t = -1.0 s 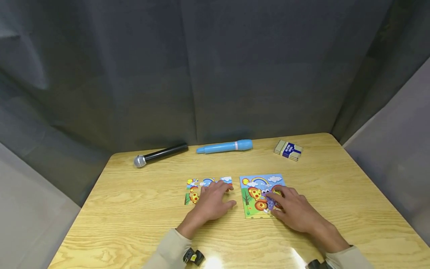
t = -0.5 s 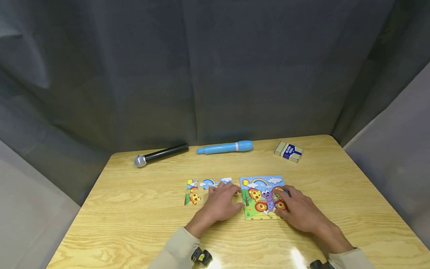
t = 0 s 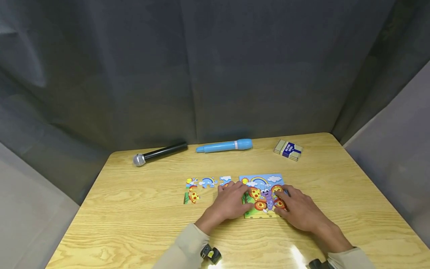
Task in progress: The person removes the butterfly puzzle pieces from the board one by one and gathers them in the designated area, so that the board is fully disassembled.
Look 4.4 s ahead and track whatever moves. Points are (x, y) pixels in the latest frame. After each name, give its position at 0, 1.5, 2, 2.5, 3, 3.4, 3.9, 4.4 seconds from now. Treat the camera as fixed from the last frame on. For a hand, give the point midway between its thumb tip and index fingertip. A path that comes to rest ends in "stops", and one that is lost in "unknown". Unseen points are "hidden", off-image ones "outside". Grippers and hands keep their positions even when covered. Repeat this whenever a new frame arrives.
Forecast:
puzzle piece with purple butterfly face: (265, 195) (266, 195) (266, 194) (262, 194) (254, 194) (240, 193) (228, 192) (218, 194)
left hand: (258, 197) (266, 192) (266, 192) (260, 190) (251, 190) (241, 190) (229, 190) (220, 192)

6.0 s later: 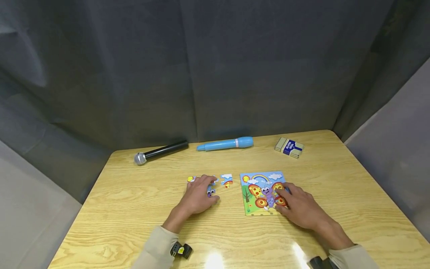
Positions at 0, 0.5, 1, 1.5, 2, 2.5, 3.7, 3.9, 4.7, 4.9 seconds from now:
puzzle piece with yellow spotted wing: (278, 187) (278, 187) (278, 187) (278, 187) (278, 187) (278, 187) (279, 189) (278, 189) (266, 188) (261, 190)
left hand: (224, 186) (238, 185) (250, 188) (260, 188) (269, 190) (278, 188) (280, 191) (280, 190) (267, 189) (263, 190)
right hand: (280, 196) (281, 194) (283, 194) (285, 193) stops

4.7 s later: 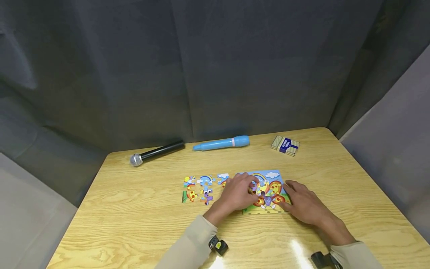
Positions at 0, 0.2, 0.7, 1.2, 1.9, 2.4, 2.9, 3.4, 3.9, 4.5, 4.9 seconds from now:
puzzle piece with yellow spotted wing: (262, 188) (257, 189) (246, 191) (234, 192) (226, 192) stops
left hand: (264, 188) (260, 189) (246, 190) (237, 191) (228, 192) (227, 192) (240, 190) (255, 196) stops

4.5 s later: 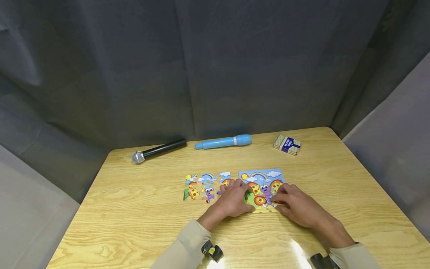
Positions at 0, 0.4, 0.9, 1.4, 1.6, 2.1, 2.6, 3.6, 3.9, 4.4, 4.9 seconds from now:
green corner puzzle piece: (252, 202) (252, 201) (253, 201) (251, 201) (248, 200) (233, 199) (222, 201) (195, 208) (191, 210) stops
left hand: (259, 199) (258, 198) (258, 199) (256, 197) (251, 197) (239, 196) (228, 198) (202, 205) (198, 208) (196, 208) (205, 201)

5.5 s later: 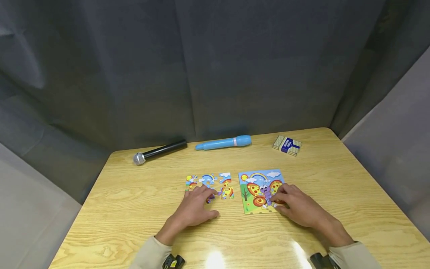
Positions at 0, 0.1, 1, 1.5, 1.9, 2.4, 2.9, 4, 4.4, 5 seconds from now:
puzzle piece with purple butterfly body: (265, 204) (265, 204) (265, 204) (265, 204) (265, 204) (268, 201) (267, 202) (236, 202) (221, 203) (210, 209)
left hand: (225, 201) (228, 201) (260, 203) (266, 202) (267, 201) (267, 202) (268, 201) (239, 200) (224, 203) (212, 208)
right hand: (277, 202) (277, 202) (278, 201) (284, 196) stops

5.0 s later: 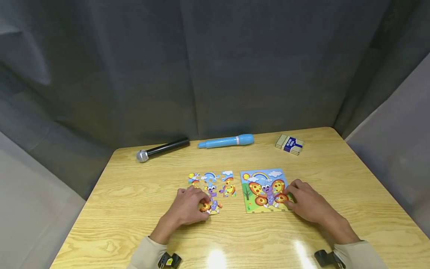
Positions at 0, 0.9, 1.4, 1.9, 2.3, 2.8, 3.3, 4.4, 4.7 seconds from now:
corner puzzle piece with orange wing spot: (282, 201) (282, 201) (282, 201) (282, 201) (282, 201) (282, 201) (282, 200) (266, 197) (258, 197)
left hand: (214, 206) (224, 200) (241, 198) (260, 197) (270, 199) (281, 199) (282, 200) (265, 195) (258, 197)

